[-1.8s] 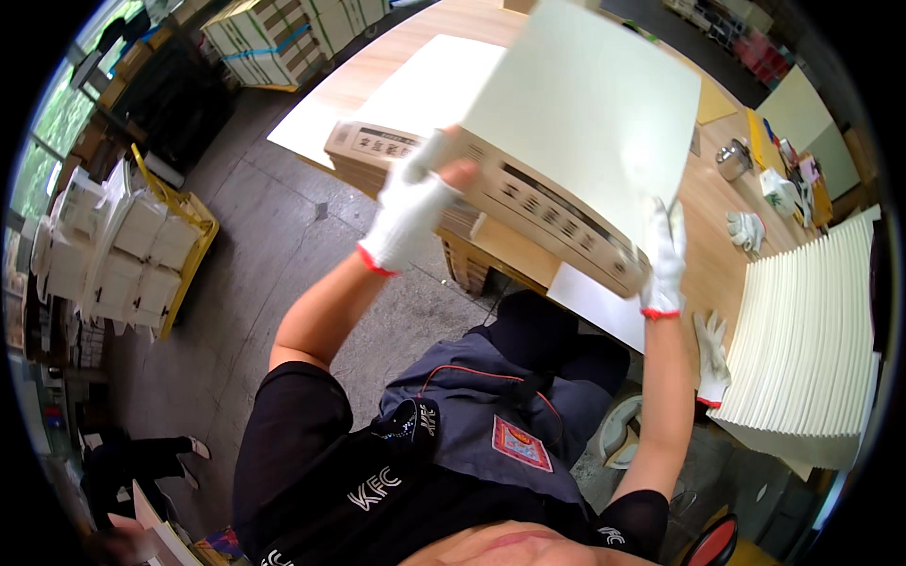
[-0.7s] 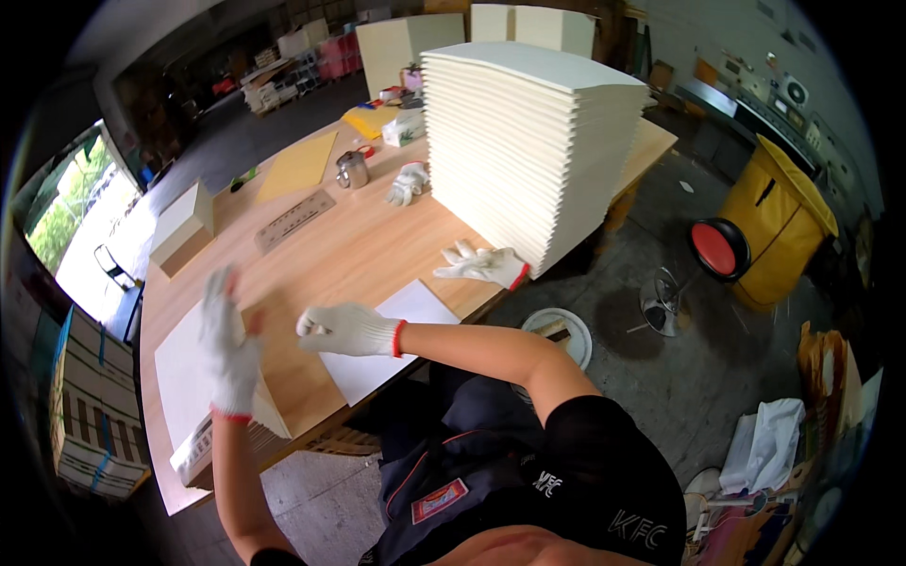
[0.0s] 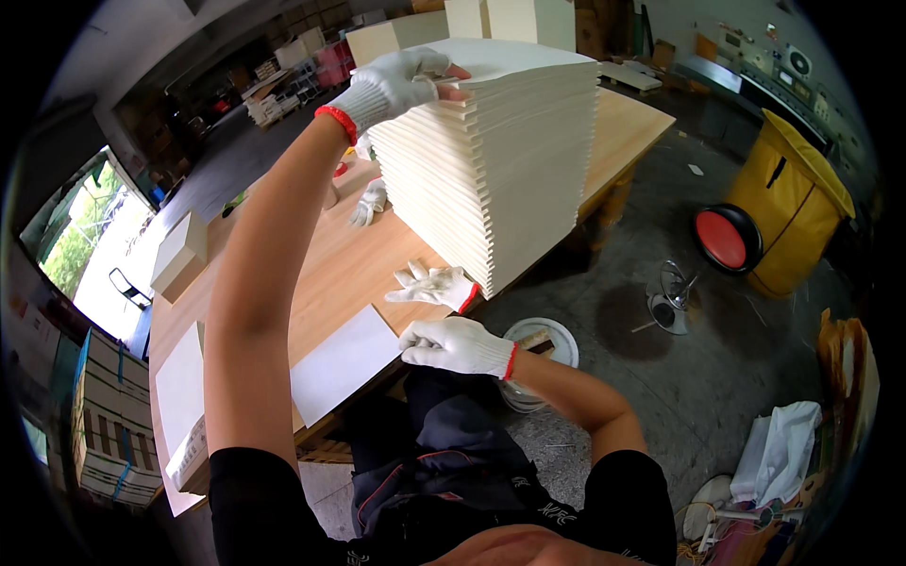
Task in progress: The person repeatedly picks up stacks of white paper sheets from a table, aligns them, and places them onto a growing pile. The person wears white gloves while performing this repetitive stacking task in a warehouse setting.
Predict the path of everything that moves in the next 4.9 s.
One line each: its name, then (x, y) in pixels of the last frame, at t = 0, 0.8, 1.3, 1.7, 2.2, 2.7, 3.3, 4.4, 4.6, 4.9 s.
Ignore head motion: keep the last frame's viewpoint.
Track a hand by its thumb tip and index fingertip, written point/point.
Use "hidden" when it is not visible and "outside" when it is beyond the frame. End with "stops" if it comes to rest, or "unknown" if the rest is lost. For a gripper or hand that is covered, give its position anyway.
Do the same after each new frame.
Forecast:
white paper pad: (495, 59) (485, 55) (480, 51) (400, 110) (324, 320) (334, 322) (329, 320) (329, 316) stops
brown printed header strip: hidden hidden hidden hidden hidden (355, 385) (355, 385) (353, 376) (346, 373) (340, 363)
left hand: (449, 94)/(456, 76) (431, 74)/(412, 67) (433, 56)/(443, 66) (264, 169)/(277, 178) (281, 372)/(280, 360) (321, 417)/(290, 398) (321, 415)/(295, 401) (331, 416)/(312, 381) (325, 409)/(316, 384) (312, 385)/(308, 385)
right hand: (409, 358)/(408, 348) (503, 111)/(480, 78) (576, 94)/(559, 61) (494, 174)/(481, 187) (364, 299)/(372, 307) (391, 342)/(392, 306) unknown

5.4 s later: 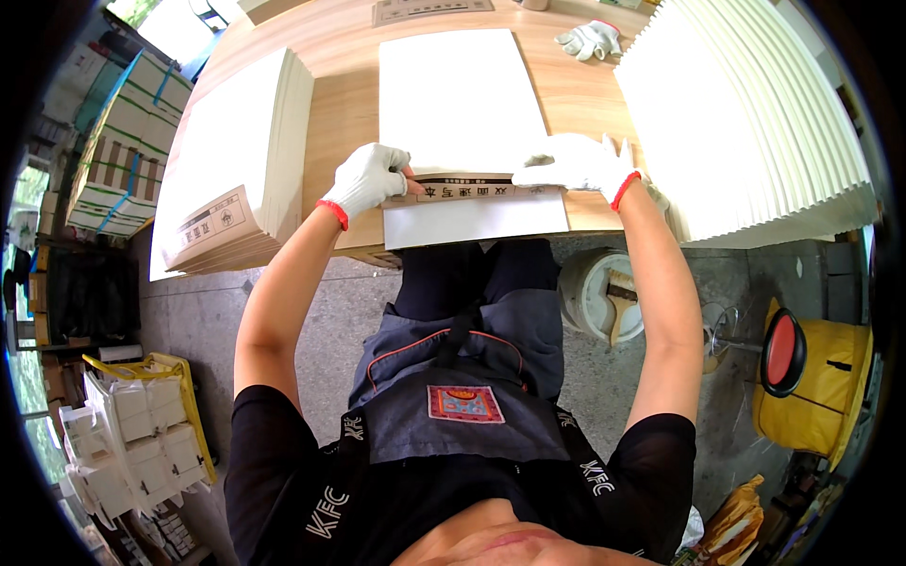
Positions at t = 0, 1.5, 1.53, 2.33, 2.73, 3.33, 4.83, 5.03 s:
white paper pad: (459, 108) (457, 105) (456, 105) (459, 90) (458, 91) (463, 98) (425, 114) (302, 114)
white work glove with red cuff: (654, 198) (654, 198) (654, 198) (617, 165) (434, 193) (445, 187) (630, 187) (630, 187)
brown printed header strip: (471, 187) (468, 170) (467, 172) (467, 172) (466, 179) (461, 176) (433, 167) (310, 205)
left hand: (419, 192)/(403, 185) (418, 180)/(396, 178) (418, 180)/(396, 177) (414, 173)/(505, 175) (434, 162)/(487, 166) (414, 170)/(491, 174) (356, 166)/(346, 140) (235, 222)/(225, 188)
right hand: (515, 184)/(530, 169) (513, 156)/(531, 154) (513, 156)/(531, 154) (609, 172)/(605, 149) (458, 196)/(455, 184) (456, 209)/(463, 194) (524, 108)/(514, 107) (441, 100)/(435, 86)

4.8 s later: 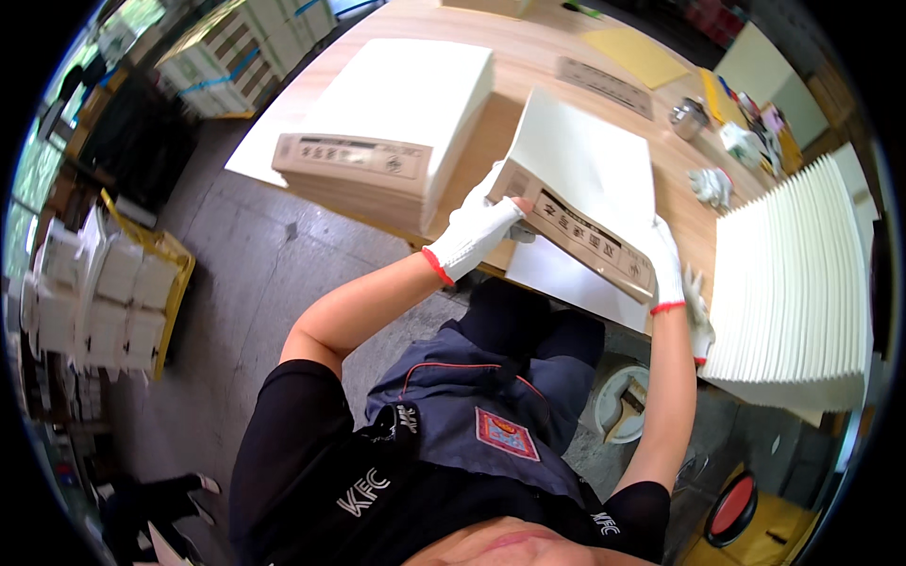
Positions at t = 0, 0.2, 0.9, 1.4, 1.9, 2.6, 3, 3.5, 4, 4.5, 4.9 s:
white paper pad: (583, 184) (514, 125) (405, 97) (422, 98) stops
white paper pad: hidden hidden hidden (858, 282) (858, 282) (865, 311) (866, 265) (627, 193) (592, 199) stops
brown printed header strip: (573, 231) (486, 205) (372, 160) (349, 152) stops
left hand: (537, 198)/(520, 167) (418, 175)/(405, 135) (296, 147)/(294, 140) (671, 189)/(735, 156) (841, 315)/(852, 307) (874, 283)/(864, 285) (867, 260)/(863, 267) (568, 174)/(572, 135) (521, 208)/(507, 179) (506, 267)/(506, 217) (502, 271)/(500, 224)
right hand: (646, 218)/(636, 212) (608, 183)/(604, 167) (456, 133)/(461, 131) (561, 233)/(566, 223) (641, 348)/(638, 334) (843, 382)/(862, 353) unknown

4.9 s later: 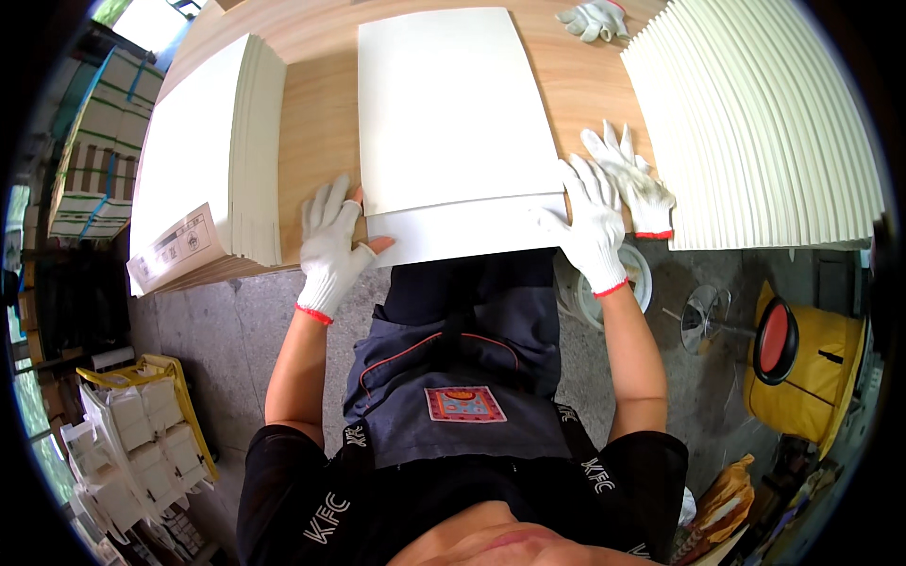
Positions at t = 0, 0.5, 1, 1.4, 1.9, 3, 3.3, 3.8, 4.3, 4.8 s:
white paper pad: (450, 110) (448, 105) (447, 106) (450, 96) (452, 95) (452, 79) (453, 85) (459, 94) (446, 92) (421, 85)
white work glove with red cuff: (636, 181) (636, 181) (636, 181) (636, 181) (636, 181) (351, 209) (345, 206) (620, 164) (644, 188) (644, 188)
brown printed header strip: (464, 229) (464, 229) (473, 225) (463, 185) (457, 177) (467, 176) (459, 171) (469, 173) (455, 163) (446, 142)
left hand: (387, 241)/(357, 196) (389, 237)/(359, 200) (408, 252)/(409, 196) (405, 190)/(398, 183) (403, 185)/(417, 142) (426, 172)/(490, 165) (411, 170)/(485, 176) (479, 205)/(525, 195) (372, 190)/(381, 187) (345, 161)/(336, 134)
right hand: (534, 211)/(568, 166) (537, 208)/(569, 162) (539, 205)/(571, 158) (512, 176)/(530, 160) (504, 158)/(525, 156) (379, 204)/(380, 197) (373, 208)/(375, 199) (621, 161)/(611, 125) (543, 179)/(547, 154) (524, 86)/(515, 88)

